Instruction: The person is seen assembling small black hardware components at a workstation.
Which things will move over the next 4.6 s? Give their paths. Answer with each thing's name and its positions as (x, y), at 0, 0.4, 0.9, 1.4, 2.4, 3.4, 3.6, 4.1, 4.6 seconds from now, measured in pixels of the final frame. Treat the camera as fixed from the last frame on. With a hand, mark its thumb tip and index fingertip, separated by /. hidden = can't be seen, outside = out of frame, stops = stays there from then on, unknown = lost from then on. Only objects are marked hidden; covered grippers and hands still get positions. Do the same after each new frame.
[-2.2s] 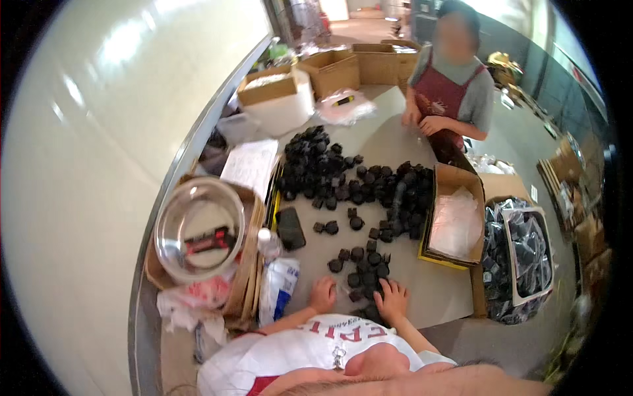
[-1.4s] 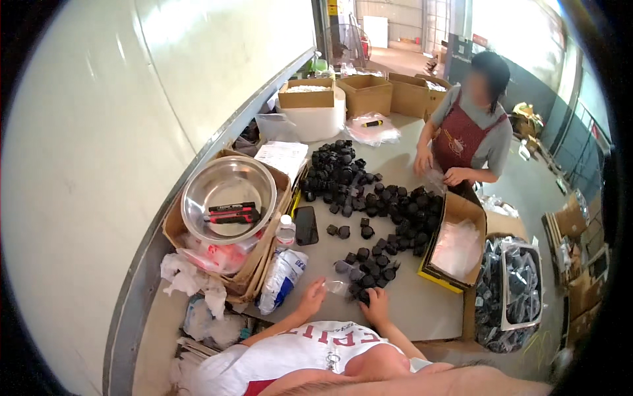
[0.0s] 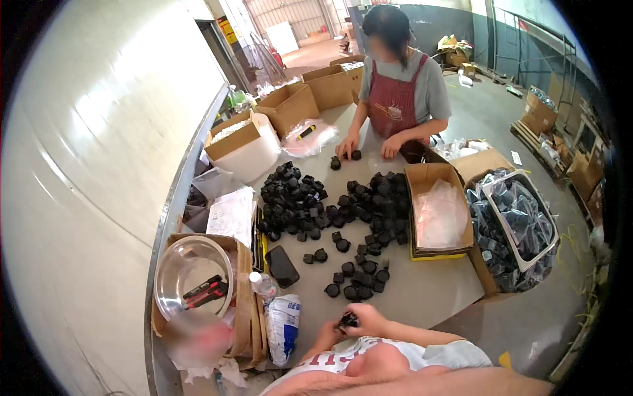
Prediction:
small clear plastic bag: (339, 330) (336, 328) (333, 325) (340, 334) (333, 289) (348, 331) (347, 329) (343, 328) (340, 327)
black caster wheel: (348, 320) (344, 321) (335, 323) (347, 333) (379, 281) (351, 331) (349, 328) (346, 327) (344, 326)
left hand: (347, 333)/(345, 323) (340, 336)/(343, 324) (335, 329)/(334, 310) (337, 339)/(340, 321) (327, 305)/(325, 280) (352, 335)/(357, 315) (353, 333)/(355, 317) (340, 336)/(343, 331) (341, 328)/(341, 321)
right hand: (345, 330)/(345, 315) (342, 327)/(342, 314) (346, 326)/(341, 323) (351, 328)/(342, 326) (378, 291)/(384, 267) (367, 330)/(367, 329) (371, 324)/(373, 321) (354, 329)/(355, 325) (348, 327)/(349, 321)

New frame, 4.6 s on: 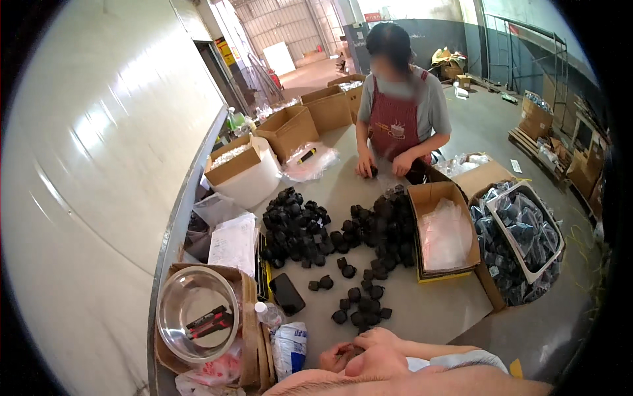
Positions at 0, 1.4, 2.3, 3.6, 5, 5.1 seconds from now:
small clear plastic bag: (350, 351) (363, 355) (530, 242) hidden hidden hidden
black caster wheel: (354, 350) (363, 356) (530, 244) hidden hidden hidden
left hand: (352, 352)/(352, 345) (357, 351)/(351, 356) (352, 353)/(349, 349) (338, 338)/(329, 329) (351, 344)/(343, 333) (351, 344)/(342, 332)
right hand: (359, 352)/(360, 346) (369, 355)/(370, 348) (529, 256)/(531, 258) (367, 304)/(370, 284) (433, 258)/(437, 244) (433, 254)/(437, 243)

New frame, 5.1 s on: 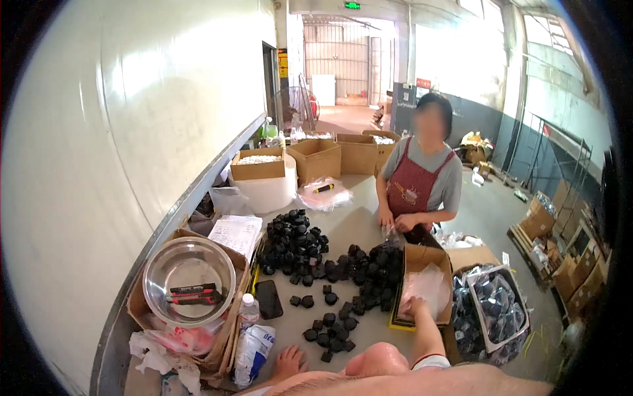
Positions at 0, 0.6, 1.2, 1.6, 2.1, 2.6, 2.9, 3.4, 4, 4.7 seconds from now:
small clear plastic bag: hidden hidden hidden hidden (426, 286) (428, 281) (387, 302) (316, 367) (315, 361) (319, 359)
left hand: (307, 365)/(303, 352) (304, 368)/(300, 356) (303, 365)/(301, 353) (306, 367)/(303, 356) (301, 370)/(299, 360) (303, 369)/(299, 356) (310, 354)/(305, 343) (311, 370)/(310, 375) (309, 362)/(309, 367) (309, 363)/(311, 366)
right hand: (404, 310)/(410, 302) (414, 300)/(415, 296) (411, 301)/(414, 302) (422, 299)/(423, 295) (417, 300)/(419, 301) (420, 296)/(424, 297) (388, 309)/(388, 302) (326, 360)/(325, 356) (309, 375)/(307, 359) (320, 364)/(320, 357)

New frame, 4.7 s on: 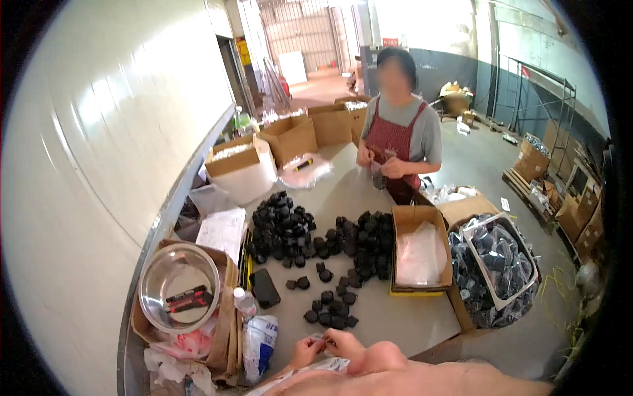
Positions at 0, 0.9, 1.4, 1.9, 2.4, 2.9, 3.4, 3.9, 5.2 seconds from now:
small clear plastic bag: (320, 340) (314, 342) (312, 340) (321, 350) (308, 338) (325, 345) (316, 352) (320, 354) (329, 353)
black caster wheel: hidden hidden hidden hidden (337, 316) (345, 329) (311, 347) (321, 354) (323, 356)
left hand: (314, 344)/(317, 346) (314, 344)/(317, 347) (310, 348)/(308, 349) (306, 355)/(312, 354) (290, 349)/(298, 339) (311, 355)/(319, 345) (312, 355)/(314, 341) (323, 359)/(321, 342) (314, 359)/(325, 347)
right hand: (319, 346)/(318, 338) (320, 346)/(319, 341) (318, 357)/(318, 353) (327, 341)/(320, 328) (338, 323)/(337, 308) (338, 317)/(339, 316) (320, 353)/(309, 338) (334, 355)/(334, 354) (340, 314)/(341, 299)

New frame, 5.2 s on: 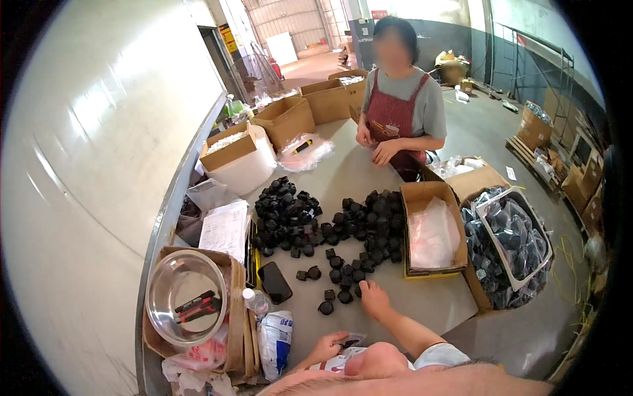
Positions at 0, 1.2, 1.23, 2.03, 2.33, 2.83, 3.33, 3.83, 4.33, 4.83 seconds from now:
small clear plastic bag: (351, 340) (342, 316) (337, 311) (331, 307) (336, 306) (352, 338) (339, 338) (331, 340) (375, 310) (472, 219)
black caster wheel: (345, 343) (343, 318) (338, 314) (338, 311) (338, 308) (361, 340) (339, 342) (355, 328) (371, 313) hidden
black caster wheel: (360, 290) (349, 298) (355, 283) (325, 298) (334, 300) (345, 338) (346, 336) (368, 324) (387, 311) hidden
left hand: (336, 346)/(347, 333) (332, 332)/(335, 311) (328, 325)/(331, 302) (324, 309)/(336, 285) (335, 314)/(347, 287) (336, 344)/(340, 333) (332, 342)/(334, 335) (325, 337)/(311, 341) (325, 325)/(317, 327) (338, 334)/(334, 333)
right hand: (362, 300)/(362, 285) (355, 305)/(350, 293) (356, 289)/(353, 276) (342, 301)/(325, 293) (342, 309)/(337, 302) (358, 331)/(359, 327) (353, 335)/(356, 326) (338, 341)/(340, 335) (390, 295)/(394, 293) (456, 230)/(461, 231)

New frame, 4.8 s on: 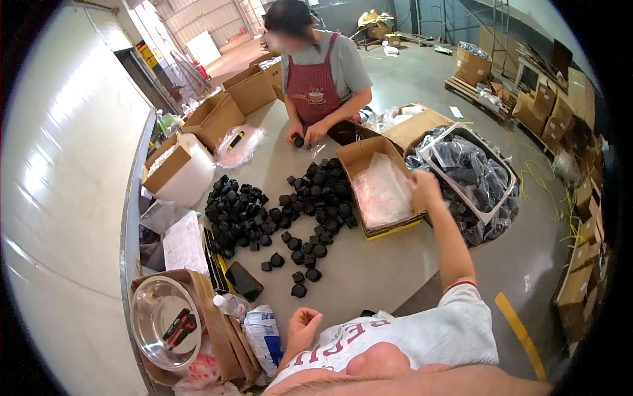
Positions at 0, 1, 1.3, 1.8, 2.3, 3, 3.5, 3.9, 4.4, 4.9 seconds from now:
small clear plastic bag: hidden (392, 196) (311, 290) (312, 304) (309, 320) (322, 320) (309, 333) (331, 321) (327, 319) (325, 325)
black caster wheel: (299, 288) (299, 288) (299, 288) (299, 288) (299, 288) (299, 288) (299, 288) (298, 287) (321, 289) (309, 312)
left hand: (320, 315)/(316, 315) (328, 312)/(327, 310) (314, 305)/(324, 303) (320, 311)/(327, 312) (320, 316)/(321, 320) (325, 322)/(325, 324) (296, 331)/(290, 327) (311, 334)/(321, 329) (310, 331)/(316, 320) (324, 327)/(324, 316)
right hand: (410, 181)/(415, 180) (405, 195)/(402, 186) (326, 305)/(320, 303) (331, 317)/(324, 315) (327, 319)/(323, 315) (331, 318)/(328, 315) (326, 338)/(327, 334) (305, 297)/(289, 287) (324, 301)/(315, 294) (314, 318)/(306, 295)

